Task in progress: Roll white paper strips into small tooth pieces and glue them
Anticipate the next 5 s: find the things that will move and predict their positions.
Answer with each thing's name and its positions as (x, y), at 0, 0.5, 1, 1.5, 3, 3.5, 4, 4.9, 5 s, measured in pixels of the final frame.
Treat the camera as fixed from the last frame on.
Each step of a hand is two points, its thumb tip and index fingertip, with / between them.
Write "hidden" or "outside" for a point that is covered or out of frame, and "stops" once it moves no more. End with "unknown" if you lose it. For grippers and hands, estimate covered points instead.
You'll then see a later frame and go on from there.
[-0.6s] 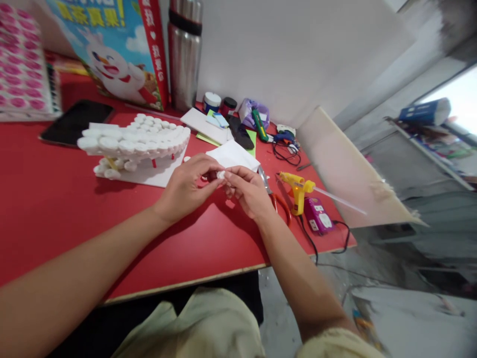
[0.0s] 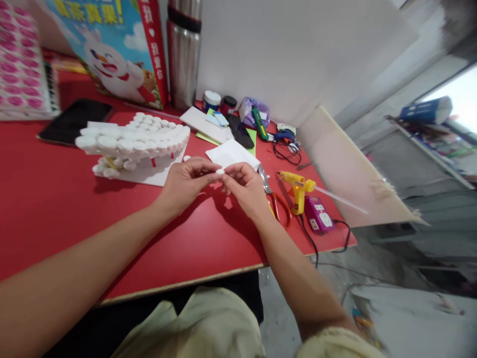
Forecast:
small rolled white paper tooth piece: (220, 172) (221, 176) (220, 172) (218, 167) (225, 175) (222, 177) (226, 181) (228, 185) (228, 185)
scissors with yellow and red handles: (268, 191) (268, 191) (268, 191) (268, 191) (259, 204) (243, 199) (242, 201) (244, 206) (245, 206)
left hand: (226, 175)/(222, 171) (224, 176)/(222, 175) (225, 172)/(224, 167) (220, 170)/(219, 164) (223, 181)/(222, 173) (232, 184)/(226, 179) (231, 185)/(224, 181) stops
right hand: (220, 175)/(226, 173) (220, 177)/(227, 178) (223, 173)/(227, 170) (241, 164)/(240, 168) (242, 218)/(258, 197) (226, 213)/(242, 193) (226, 213)/(240, 193) (232, 214)/(242, 198) (234, 214)/(243, 200)

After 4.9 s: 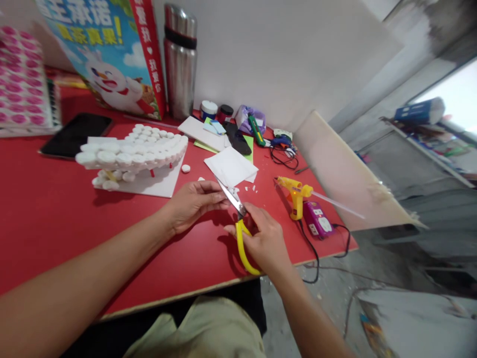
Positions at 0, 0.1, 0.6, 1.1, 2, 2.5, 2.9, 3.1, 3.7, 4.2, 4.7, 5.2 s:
small rolled white paper tooth piece: (226, 193) (226, 193) (226, 188) (224, 189) (226, 194) (227, 200) (208, 171) (195, 159) hidden hidden (184, 176) (184, 176)
scissors with yellow and red handles: (242, 214) (243, 214) (274, 200) (267, 197) (260, 218) stops
left hand: (228, 197)/(224, 191) (229, 196)/(224, 191) (226, 194)/(227, 183) (228, 196)/(229, 187) (227, 197)/(234, 193) (230, 202)/(231, 201) (211, 175)/(214, 173) (198, 159)/(198, 155) (194, 178)/(199, 173) (212, 190)/(214, 196) (222, 206)/(216, 214) (209, 188)/(211, 190)
right hand: (230, 222)/(240, 205) (232, 222)/(241, 207) (268, 206)/(278, 197) (262, 199)/(263, 196) (228, 192)/(230, 200) (222, 199)/(235, 205) (229, 191)/(223, 197) (233, 189)/(227, 193) (240, 187)/(236, 187) (228, 184)/(228, 184) (243, 176)/(244, 171) (248, 175)/(250, 162)

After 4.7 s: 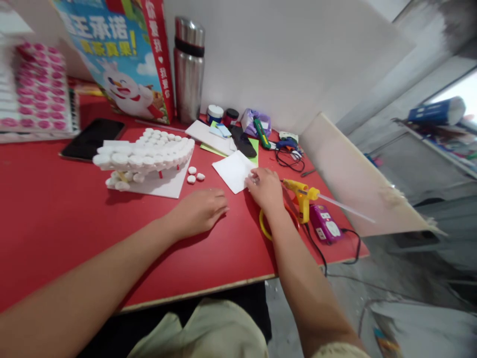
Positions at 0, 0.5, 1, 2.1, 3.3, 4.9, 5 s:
white tissue sheet: (234, 171) (234, 171) (234, 171) (240, 174) (233, 173) (199, 208) (211, 221)
left hand: (227, 208)/(220, 216) (214, 190)/(216, 192) (219, 195)/(221, 198) (223, 198)/(222, 203) (219, 164)/(230, 176) (206, 191)/(208, 195) (211, 200)/(215, 206)
right hand: (248, 179)/(248, 174) (253, 178)/(255, 164) (260, 175)/(255, 170) (271, 166)/(264, 164) (247, 167)/(247, 169) (232, 216)/(222, 212) (248, 197)/(240, 191)

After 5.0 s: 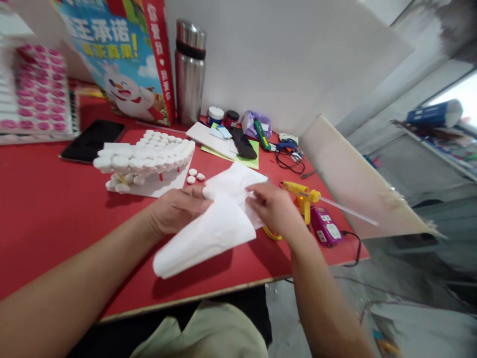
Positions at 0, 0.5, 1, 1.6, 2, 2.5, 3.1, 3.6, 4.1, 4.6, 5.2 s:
white tissue sheet: (212, 225) (222, 220) (244, 189) (238, 207) (237, 237) (236, 210) (237, 201) (236, 185) (237, 186) (238, 192) (239, 197)
left hand: (212, 203)/(216, 208) (225, 195)/(226, 198) (217, 185)/(215, 171) (225, 188)/(222, 186) (234, 211)/(230, 207) (225, 186)/(222, 184) (218, 179)/(218, 180) (217, 176)/(218, 182) (215, 175)/(214, 181) (216, 175)/(215, 182) (217, 178)/(215, 181)
right hand: (248, 199)/(240, 193) (227, 178)/(226, 184) (251, 177)/(249, 179) (241, 191)/(240, 188) (268, 162)/(251, 170) (238, 202)/(234, 191) (238, 207)/(236, 193) (251, 191)/(245, 178) (243, 198)/(238, 181) (242, 185)/(240, 186) (244, 188)/(240, 177)

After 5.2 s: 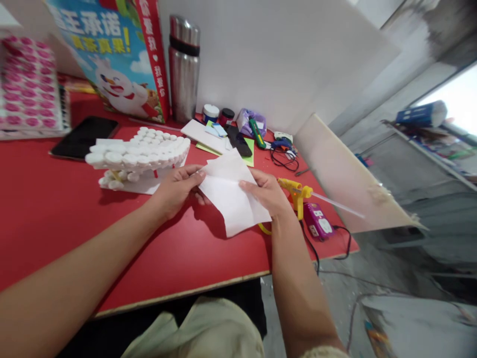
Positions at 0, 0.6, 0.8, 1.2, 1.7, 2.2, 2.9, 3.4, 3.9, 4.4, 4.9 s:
white tissue sheet: (234, 192) (232, 201) (231, 199) (231, 199) (234, 195) (236, 192) (236, 194) (242, 202) (245, 223) (246, 221) (239, 218)
left hand: (213, 175)/(210, 178) (210, 171)/(209, 172) (220, 186)/(216, 172) (219, 175)/(210, 185) (213, 179)/(214, 172) (211, 178)/(211, 174) (213, 184)/(213, 177) (211, 188)/(213, 180) (220, 196)/(221, 191) (216, 190)/(220, 192) (218, 187)/(213, 191)
right hand: (239, 184)/(235, 174) (244, 174)/(237, 182) (234, 186)/(236, 170) (233, 189)/(236, 181) (239, 184)/(239, 176) (254, 178)/(241, 173) (242, 188)/(240, 180) (284, 163)/(260, 171) (206, 196)/(210, 196) (217, 193)/(222, 194) (219, 190)/(221, 195)

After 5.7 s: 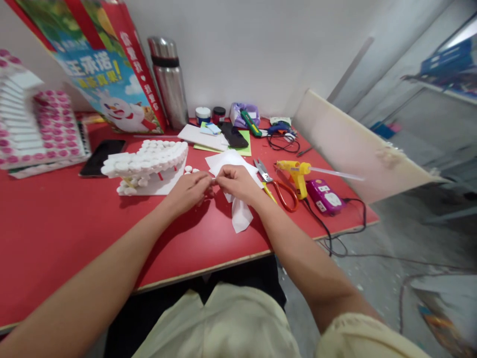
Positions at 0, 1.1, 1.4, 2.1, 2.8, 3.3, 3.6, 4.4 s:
left hand: (212, 178)/(213, 190) (211, 178)/(210, 184) (210, 180)/(209, 185) (211, 183)/(211, 184) (216, 173)/(218, 185) (219, 175)/(221, 182) (216, 174)/(221, 180) (209, 171)/(214, 177)
right hand: (216, 181)/(221, 184) (214, 177)/(218, 184) (215, 178)/(217, 185) (209, 177)/(216, 188) (213, 172)/(217, 180) (213, 174)/(219, 180) (213, 173)/(219, 181) (209, 171)/(216, 177)

